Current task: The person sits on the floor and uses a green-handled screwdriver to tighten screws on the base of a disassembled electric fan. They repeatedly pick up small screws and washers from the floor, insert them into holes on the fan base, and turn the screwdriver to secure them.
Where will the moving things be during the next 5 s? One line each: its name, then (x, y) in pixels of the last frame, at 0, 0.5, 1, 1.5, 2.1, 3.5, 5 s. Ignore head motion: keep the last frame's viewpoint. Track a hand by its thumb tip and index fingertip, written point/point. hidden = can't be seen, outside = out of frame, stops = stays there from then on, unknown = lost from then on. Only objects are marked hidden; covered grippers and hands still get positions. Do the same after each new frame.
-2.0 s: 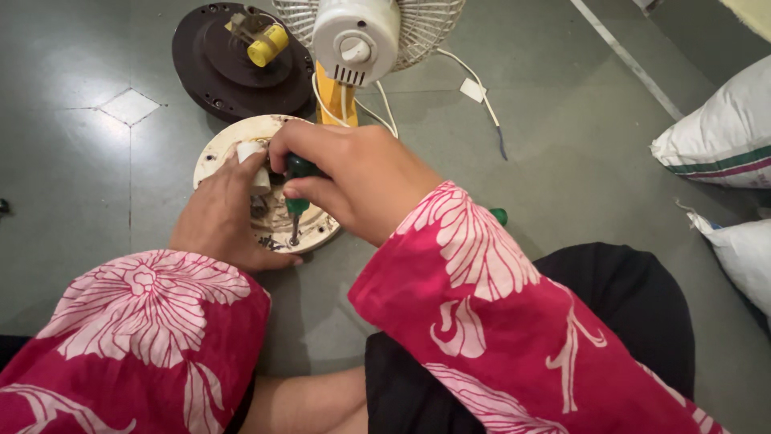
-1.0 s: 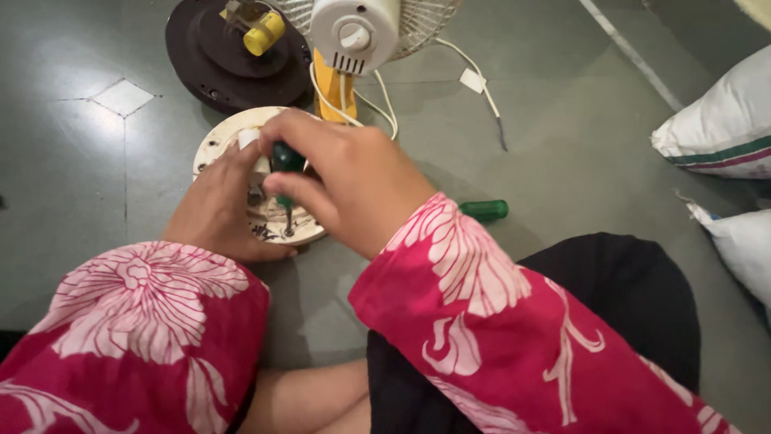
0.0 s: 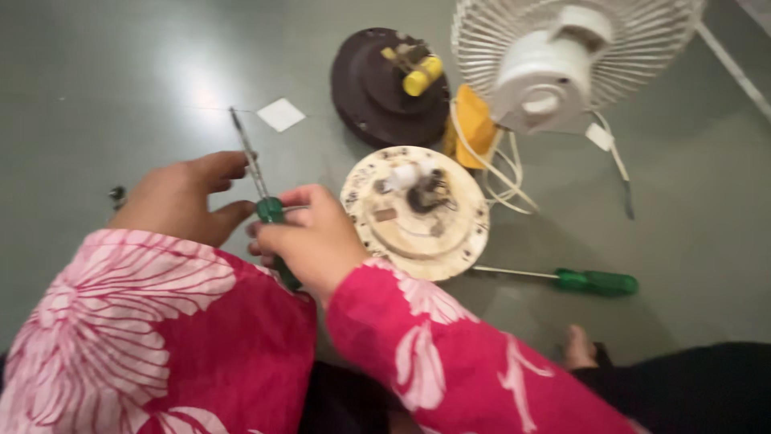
green-handled screwdriver: (269, 207) (222, 177) (205, 196) (207, 193) (221, 163) (477, 257) (462, 259)
small metal screw: hidden hidden hidden hidden (170, 176) (427, 265) (430, 269)
small metal washer: hidden (158, 216) (156, 219) (155, 222) (141, 194) (416, 262) hidden
left hand: (247, 209)/(245, 160) (131, 251)/(125, 235) (154, 231)/(136, 223) (146, 227)/(129, 214) (129, 196)/(93, 169) (417, 271)/(403, 251) (399, 265)/(403, 258)
right hand: (263, 234)/(275, 207) (194, 196)/(199, 192) (194, 208)/(200, 193) (201, 203)/(204, 195) (179, 168)/(176, 169) (443, 266)/(432, 257) (440, 271)/(433, 264)

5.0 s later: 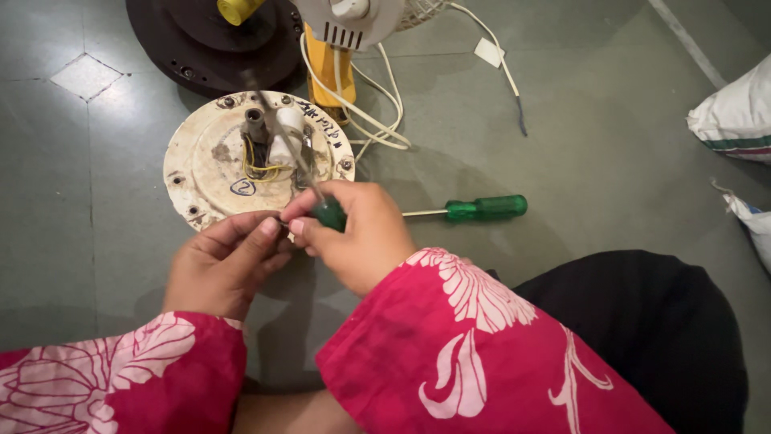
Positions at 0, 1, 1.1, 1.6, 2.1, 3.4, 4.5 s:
green-handled screwdriver: (323, 205) (338, 200) (335, 203) (331, 205) (330, 203) (328, 206) (319, 208)
left hand: (264, 227)/(275, 218) (269, 231)/(272, 215) (270, 234)/(273, 217) (266, 226)/(275, 225) (272, 229)/(279, 223) (272, 226)/(269, 203) (264, 222)/(273, 209)
right hand: (296, 224)/(289, 217) (301, 218)/(292, 215) (299, 221)/(293, 214) (296, 222)/(290, 217) (299, 229)/(293, 217) (288, 227)/(287, 224) (274, 238)/(293, 232)

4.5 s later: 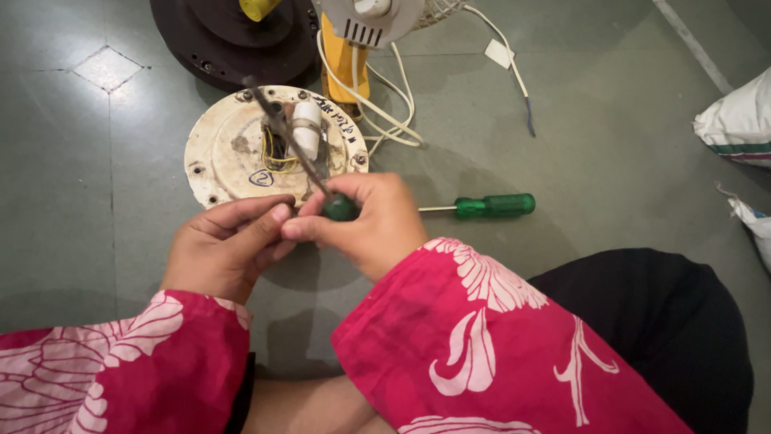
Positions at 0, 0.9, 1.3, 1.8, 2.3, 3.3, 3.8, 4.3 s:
green-handled screwdriver: (331, 199) (250, 174) (105, 180) (71, 189) (66, 189) (20, 157) (48, 95) (336, 175)
small metal screw: (294, 212) (189, 184) (36, 193) (22, 203) (24, 199) outside outside (274, 187)
small metal washer: hidden (131, 166) outside outside outside outside hidden hidden
small metal washer: hidden hidden hidden hidden outside outside outside (271, 189)
left hand: (276, 213)/(284, 201) (171, 183)/(161, 161) outside outside outside outside outside (248, 200)/(260, 181)
right hand: (287, 227)/(306, 223) (198, 189)/(207, 187) (42, 195)/(56, 192) (16, 204)/(38, 200) (14, 205)/(34, 200) outside outside (283, 202)/(282, 182)

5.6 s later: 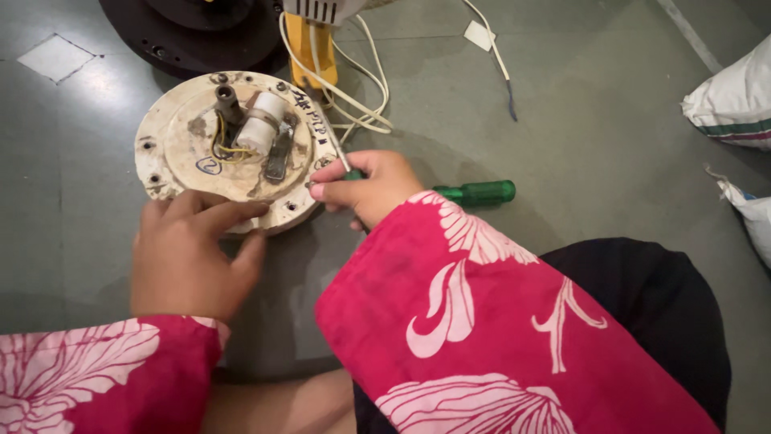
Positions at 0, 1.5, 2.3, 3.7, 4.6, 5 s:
green-handled screwdriver: (352, 174) (308, 187) (281, 210) (294, 200) (302, 202) (304, 204)
round cream fan motor base: (236, 152) (249, 152) (251, 147) (243, 151) stops
small metal screw: (310, 184) (267, 204) (244, 223) (258, 218) (265, 220) (265, 220)
left hand: (258, 237)/(257, 207) (187, 190)/(163, 181) (227, 222)/(227, 229) (257, 233)/(244, 202) (266, 229)/(262, 206) (260, 230)/(265, 204)
right hand: (315, 190)/(317, 181) (276, 208)/(278, 202) (251, 227)/(257, 210) (270, 215)/(273, 209) (275, 220)/(288, 210) (267, 218)/(290, 208)

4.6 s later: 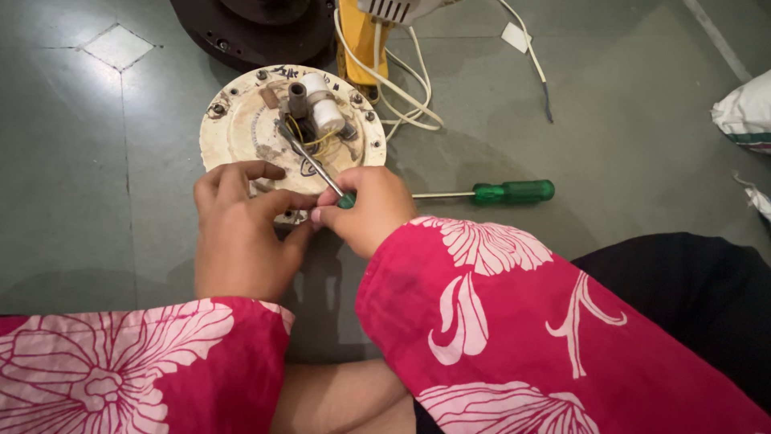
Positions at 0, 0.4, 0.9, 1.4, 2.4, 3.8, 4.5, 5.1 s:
green-handled screwdriver: (343, 198) (346, 199) (382, 174) (384, 181) (337, 164) (313, 171) (302, 178) (311, 163)
round cream fan motor base: (293, 143) (294, 145) (295, 147) (294, 148) (285, 148) (282, 152) (284, 154) (277, 151)
left hand: (312, 222)/(310, 199) (307, 222)/(313, 197) (302, 223)/(307, 204) (306, 222)/(297, 206) (297, 223)/(298, 205) (304, 225)/(298, 214) (309, 225)/(298, 212) (306, 217)/(296, 205)
right hand: (317, 214)/(330, 205) (312, 212)/(332, 203) (400, 178)/(392, 148) (400, 183)/(401, 161) (325, 140)/(346, 100) (301, 151)/(270, 91) (292, 162)/(259, 91) (306, 153)/(293, 34)

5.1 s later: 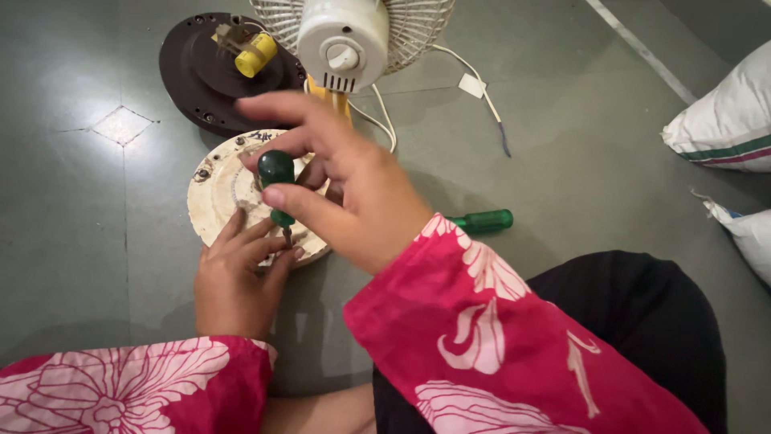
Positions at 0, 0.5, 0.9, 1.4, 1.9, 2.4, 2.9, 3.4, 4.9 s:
green-handled screwdriver: (282, 212) (293, 195) (281, 195) (298, 193) (281, 206) (278, 211) (298, 192) (302, 199) (299, 191)
small metal screw: (289, 248) (290, 250) hidden hidden hidden hidden (298, 252) (301, 259) hidden
left hand: (295, 253)/(286, 243) (294, 254)/(284, 244) (303, 258)/(287, 246) (301, 257)/(287, 246) (300, 257)/(287, 248) (300, 255)/(289, 249) (301, 259)/(290, 252) (309, 264)/(294, 246) (303, 260)/(295, 242)
right hand: (277, 205)/(264, 121) (255, 189)/(271, 115) (264, 205)/(290, 164) (265, 202)/(303, 162) (276, 214)/(281, 165) (286, 225)/(231, 168) (266, 204)/(278, 134) (266, 208)/(315, 174) (259, 195)/(278, 110)

